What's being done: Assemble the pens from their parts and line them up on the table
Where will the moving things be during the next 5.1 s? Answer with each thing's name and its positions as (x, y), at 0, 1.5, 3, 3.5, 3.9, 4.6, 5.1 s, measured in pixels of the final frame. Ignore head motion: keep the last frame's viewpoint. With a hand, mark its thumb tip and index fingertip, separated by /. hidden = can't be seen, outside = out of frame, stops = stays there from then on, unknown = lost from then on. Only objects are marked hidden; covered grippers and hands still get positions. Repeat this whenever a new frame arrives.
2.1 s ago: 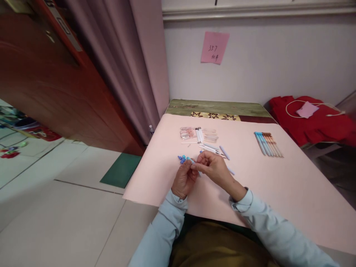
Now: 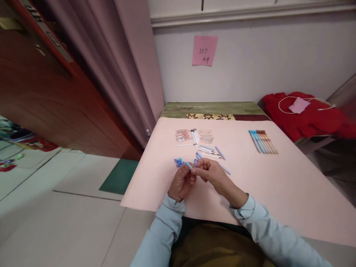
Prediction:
light blue pen grip section: (188, 165) (187, 162) (186, 163) (184, 160) (186, 156) stops
light blue pen barrel with refill: (205, 148) (205, 148) (205, 148) (205, 148) (205, 148) (205, 148) (219, 154)
left hand: (190, 164)/(192, 167) (188, 163)/(187, 162) (187, 162)/(188, 163) (184, 161)/(187, 161) (186, 157)/(189, 157) (188, 157)/(191, 156) (188, 156)/(191, 156)
right hand: (190, 170)/(197, 169) (196, 159)/(195, 160) (194, 167)/(193, 164) (228, 152)/(226, 154) (226, 149)/(223, 151) (219, 147)/(217, 142) (220, 157)/(218, 156)

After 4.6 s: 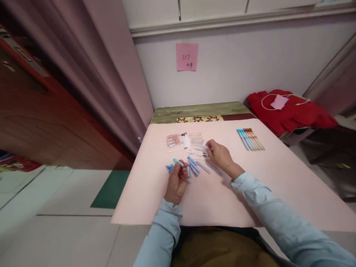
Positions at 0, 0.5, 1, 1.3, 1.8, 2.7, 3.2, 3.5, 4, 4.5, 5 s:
light blue pen grip section: (179, 162) (178, 162) (175, 162) (171, 163) (171, 163) (179, 165) (176, 163) (178, 163) (149, 166) (159, 168) (182, 162)
light blue pen barrel with refill: (198, 151) (210, 157) (202, 165) (203, 168) (205, 174) (194, 166) (202, 167) (198, 171) (203, 169) (191, 170) (206, 170)
left hand: (179, 163)/(181, 162) (179, 162)/(181, 162) (175, 164)/(178, 162) (171, 165)/(172, 162) (171, 165)/(174, 162) (180, 164)/(183, 163) (177, 163)/(179, 163) (179, 163)/(182, 163) (147, 168)/(150, 164) (159, 169)/(161, 166) (179, 162)/(182, 160)
right hand: (209, 150)/(207, 145) (211, 159)/(209, 159) (201, 167)/(197, 163) (208, 172)/(208, 172) (210, 179)/(211, 178) (197, 170)/(195, 173) (203, 168)/(199, 172) (199, 177)/(201, 175) (201, 169)/(202, 171) (188, 170)/(189, 176) (203, 171)/(201, 165)

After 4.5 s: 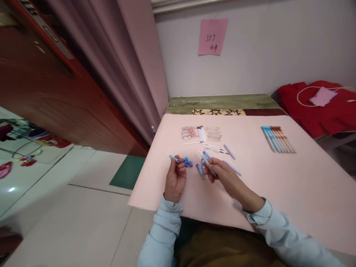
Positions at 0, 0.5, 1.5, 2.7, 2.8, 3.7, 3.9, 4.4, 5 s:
light blue pen grip section: (174, 159) (199, 156) (224, 149) (226, 153) (223, 153) (227, 156) (224, 157) (230, 154) (232, 145)
light blue pen barrel with refill: (209, 165) (227, 167) (254, 161) (245, 164) (245, 163) (247, 168) (244, 169) (247, 174) (247, 159)
left hand: (174, 160)/(177, 157) (195, 154)/(199, 153) (232, 147)/(230, 149) (238, 153)/(236, 155) (235, 153)/(232, 155) (239, 156)/(240, 160) (236, 157)/(237, 161) (239, 157)/(240, 163) (243, 148)/(247, 154)
right hand: (207, 165)/(207, 171) (224, 168)/(222, 162) (255, 162)/(253, 160) (252, 166)/(250, 170) (249, 169)/(247, 163) (260, 172)/(255, 181) (253, 174)/(249, 178) (251, 170)/(243, 182) (250, 163)/(243, 167)

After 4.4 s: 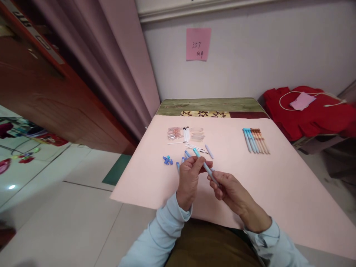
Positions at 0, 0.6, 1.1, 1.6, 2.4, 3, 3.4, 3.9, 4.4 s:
light blue pen grip section: (198, 154) (201, 148) (206, 148) (199, 155) (197, 151) (196, 150) (204, 152) (211, 151) (240, 130)
light blue pen barrel with refill: (210, 173) (212, 161) (214, 165) (207, 167) (206, 164) (205, 162) (209, 165) (214, 164) (242, 140)
small blue pen end cap: hidden hidden hidden hidden (193, 144) (192, 144) (202, 146) (211, 145) (239, 124)
left hand: (204, 157)/(206, 162) (208, 149)/(213, 154) (183, 147)/(183, 150) (172, 157)/(168, 159) (191, 135)/(191, 137) (194, 134)/(192, 135) (207, 136)/(204, 138) (221, 141)/(214, 139) (200, 166)/(199, 159)
right hand: (212, 169)/(208, 180) (213, 163)/(210, 166) (209, 157)/(206, 163) (204, 163)/(204, 169) (205, 162)/(203, 168) (207, 159)/(204, 167) (211, 163)/(212, 167) (215, 164)/(215, 167) (244, 141)/(245, 144)

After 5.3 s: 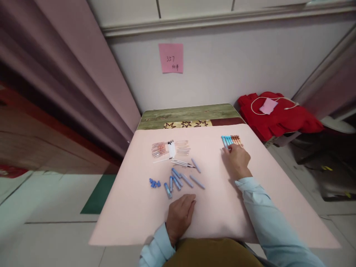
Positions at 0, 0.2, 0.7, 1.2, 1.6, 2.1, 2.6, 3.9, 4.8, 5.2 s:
blue pen grip section: (167, 190) (167, 190) (167, 190) (170, 189) (174, 184) (174, 186) (174, 186) (167, 191) stops
left hand: (192, 203)/(197, 197) (194, 203)/(197, 200) (181, 196)/(182, 192) (173, 197)/(172, 191) (177, 191)/(176, 186) (145, 192)/(147, 186) (157, 191)/(159, 187) (174, 197)/(162, 185) (174, 200)/(163, 186) (173, 200)/(163, 186)
right hand: (225, 148)/(228, 149) (208, 155)/(209, 157) (197, 166)/(198, 167) (198, 169)/(200, 165) (197, 167)/(199, 167) (198, 167)/(199, 168) (200, 166)/(200, 167) (186, 185)/(183, 183) (179, 189)/(180, 187) (178, 188)/(181, 189)

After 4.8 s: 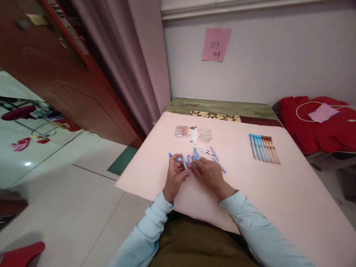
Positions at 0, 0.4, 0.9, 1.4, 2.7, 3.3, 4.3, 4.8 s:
blue pen grip section: (184, 162) (183, 162) (183, 162) (190, 155) (187, 156) (193, 162) (181, 154) (181, 154)
left hand: (189, 172)/(181, 157) (188, 172)/(181, 157) (184, 165)/(180, 157) (191, 155)/(191, 152) (187, 156)/(188, 155) (195, 162)/(199, 161) (180, 152)/(183, 153) (182, 152)/(184, 153)
right hand: (194, 166)/(194, 166) (193, 165)/(195, 169) (204, 157)/(204, 159) (211, 152)/(210, 150) (207, 156)/(206, 156) (211, 156)/(209, 155) (209, 148)/(208, 148) (195, 142)/(195, 143)

